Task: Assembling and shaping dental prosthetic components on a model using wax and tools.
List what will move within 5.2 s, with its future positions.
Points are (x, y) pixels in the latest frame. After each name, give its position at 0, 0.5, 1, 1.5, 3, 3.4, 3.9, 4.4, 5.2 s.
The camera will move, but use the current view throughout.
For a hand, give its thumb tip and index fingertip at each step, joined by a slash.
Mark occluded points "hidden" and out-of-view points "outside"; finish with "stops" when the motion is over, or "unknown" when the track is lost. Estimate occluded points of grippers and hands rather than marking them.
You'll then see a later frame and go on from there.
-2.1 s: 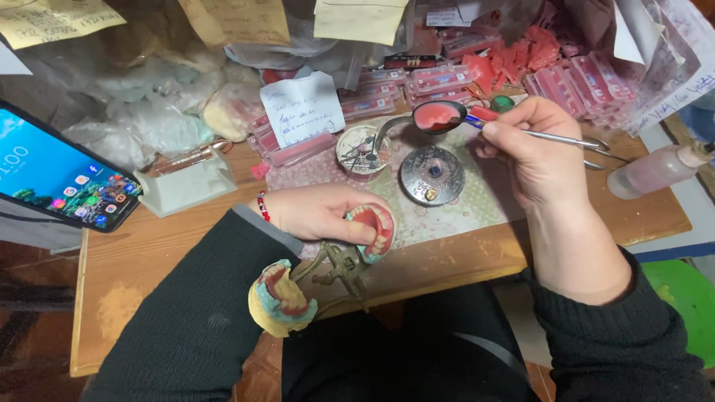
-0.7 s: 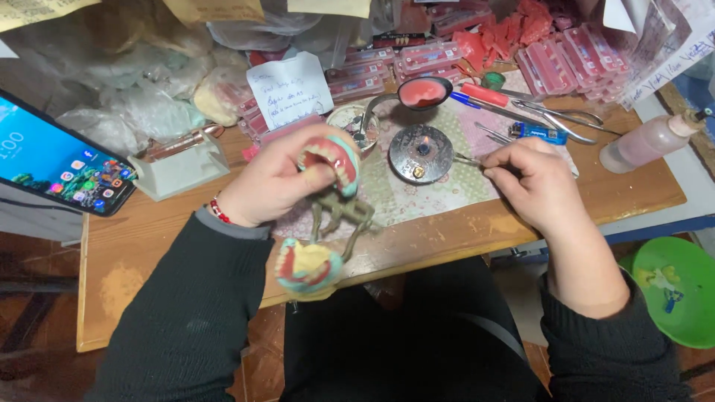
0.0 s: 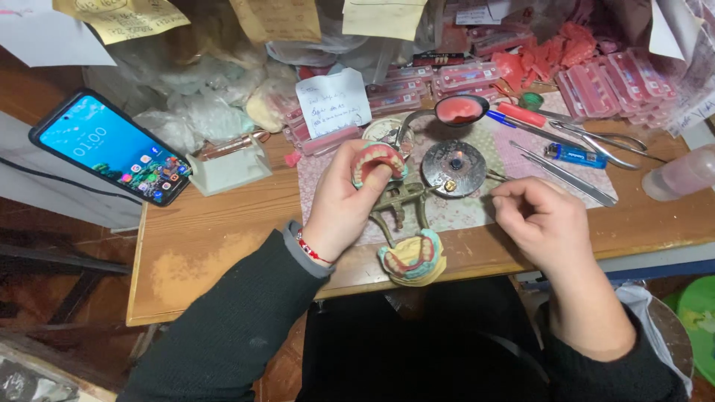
brass articulator with upper and lower denture models: (398, 210) (411, 228) (415, 240) (416, 245) (420, 255) stops
left hand: (387, 170)/(384, 156) (399, 211)/(388, 171) (414, 233)/(407, 195) (420, 237)/(410, 199) (420, 252)/(418, 213) (420, 255)/(419, 213) (424, 257)/(419, 212) (422, 255)/(419, 213) (418, 253)/(422, 214)
right hand: (498, 202)/(500, 194) (459, 209)/(460, 196) (435, 242)/(451, 242) (437, 253)/(448, 250) (447, 271)/(449, 260) (446, 273)/(449, 261) (443, 271)/(458, 261) stops

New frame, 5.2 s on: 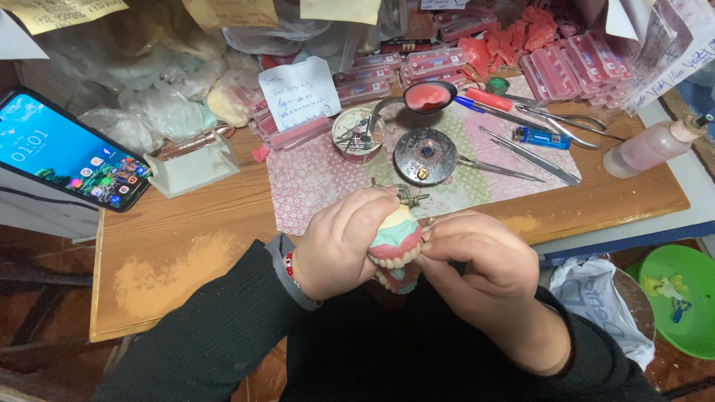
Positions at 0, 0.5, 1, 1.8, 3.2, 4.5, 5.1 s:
brass articulator with upper and lower denture models: (395, 239) (395, 238) (393, 237) (393, 238) (395, 239) (392, 236) (367, 213)
left hand: (392, 242)/(392, 201) (386, 240)/(393, 198) (393, 240)/(391, 198) (392, 241)/(391, 197) (394, 241)/(392, 201) (397, 235)/(388, 190) (366, 176)/(356, 151)
right hand: (416, 253)/(430, 247) (420, 252)/(434, 246) (417, 255)/(425, 245) (411, 258)/(426, 244) (416, 256)/(430, 247) (410, 246)/(421, 221) (396, 304)/(404, 184)

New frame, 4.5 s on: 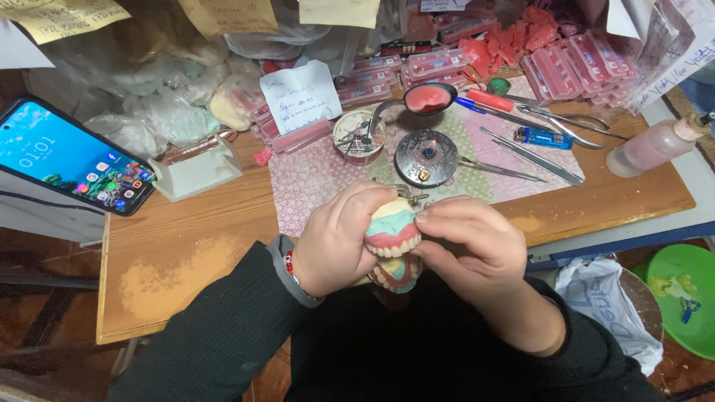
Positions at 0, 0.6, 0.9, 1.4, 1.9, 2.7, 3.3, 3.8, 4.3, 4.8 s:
brass articulator with upper and lower denture models: (393, 237) (369, 214) (365, 209) (369, 209) (386, 225) (384, 223) (341, 180) (317, 163) (352, 187) (353, 215)
left hand: (398, 236)/(389, 191) (368, 177)/(357, 152) (364, 169)/(356, 145) (349, 161)/(365, 142) (378, 230)/(392, 182) (371, 228)/(390, 181) (301, 144)/(330, 129) (260, 120)/(300, 109) (314, 144)/(340, 130) (328, 179)/(352, 155)
right hand: (411, 246)/(422, 221) (398, 304)/(405, 185) (384, 282)/(405, 175) (389, 287)/(411, 172) (399, 278)/(407, 183) (397, 272)/(405, 182) (405, 232)/(429, 167) (331, 317)/(324, 241) (480, 261)/(502, 212) (641, 242)/(656, 234)

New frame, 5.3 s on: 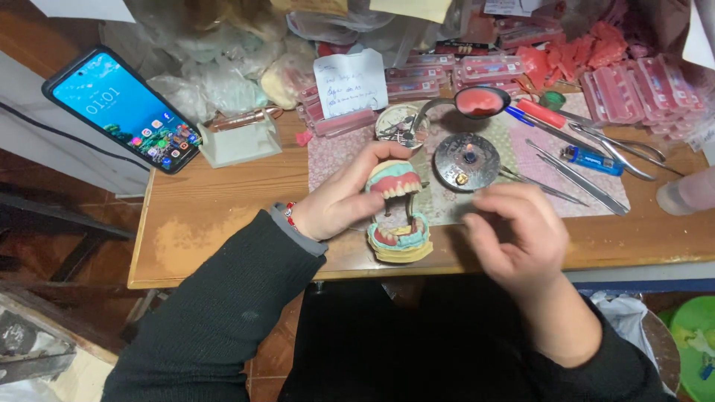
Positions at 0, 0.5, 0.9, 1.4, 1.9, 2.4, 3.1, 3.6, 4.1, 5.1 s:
left hand: (385, 200)/(403, 153) (399, 202)/(408, 155) (395, 201)/(407, 153) (392, 196)/(407, 154) (393, 192)/(405, 153) (392, 189)/(405, 151) (392, 195)/(404, 151) (392, 193)/(404, 150) (388, 196)/(404, 151) (391, 199)/(404, 154)
right hand: (470, 211)/(484, 199) (405, 195)/(398, 176) (397, 191)/(395, 174) (395, 189)/(393, 181) stops

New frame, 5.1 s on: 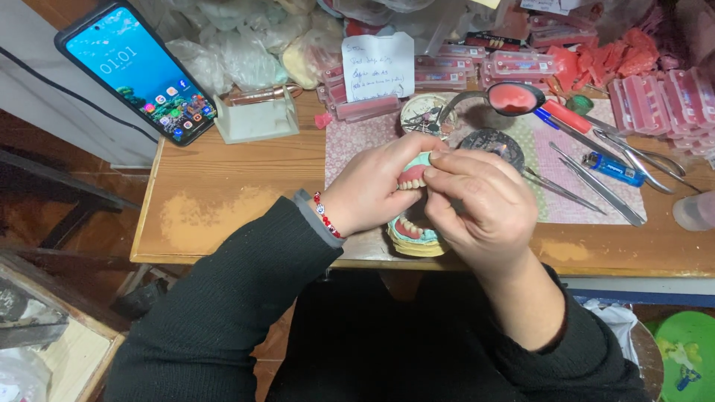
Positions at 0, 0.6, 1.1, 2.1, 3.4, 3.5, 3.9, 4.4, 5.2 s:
brass articulator with upper and lower denture models: (416, 204) (416, 205) (417, 206) (420, 200) (423, 176) (420, 175) (421, 179) (416, 169) (431, 173)
double-ended steel wax carver: (598, 181) (598, 181) (598, 181) (598, 181) (598, 181) (598, 181) (601, 182) (537, 251) (529, 241)
left hand: (419, 192)/(440, 147) (420, 192)/(442, 148) (421, 191)/(440, 148) (433, 178)/(436, 142) (422, 162)/(444, 120) (420, 159)/(440, 119) (428, 166)/(441, 118) (427, 135)/(426, 97) (419, 208)/(392, 181)
right hand: (429, 181)/(433, 172) (435, 186)/(437, 176) (429, 191)/(432, 178) (521, 216)/(521, 213) (632, 205)/(628, 199) (628, 203)/(625, 197) (630, 205)/(627, 182) (496, 239)/(496, 232) (483, 227)/(477, 209)

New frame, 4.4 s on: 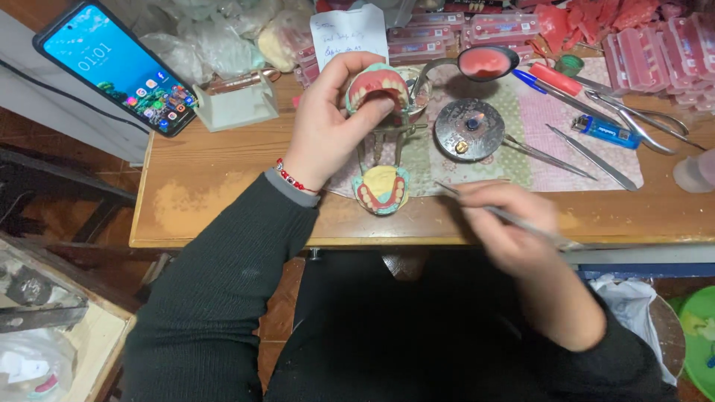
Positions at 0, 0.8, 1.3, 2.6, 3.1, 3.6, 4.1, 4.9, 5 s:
double-ended steel wax carver: (508, 218) (501, 207) (455, 234) (427, 257) (459, 220) (458, 221) (504, 213) (624, 180) (631, 191)
left hand: (387, 106)/(382, 66) (375, 180)/(340, 154) (386, 210)/(380, 192) (381, 205)/(375, 192) (389, 204)/(375, 198) (387, 198)/(380, 196) (381, 191)/(376, 198) (286, 125)/(278, 121) (294, 130)/(287, 131)
right hand: (470, 209)/(469, 201) (457, 197)/(449, 178) (429, 224)/(449, 223) (396, 232)/(407, 233) (413, 212)/(428, 209) (413, 214)/(426, 212) (462, 199)/(465, 184) (643, 169)/(612, 172) (643, 170)/(613, 176)

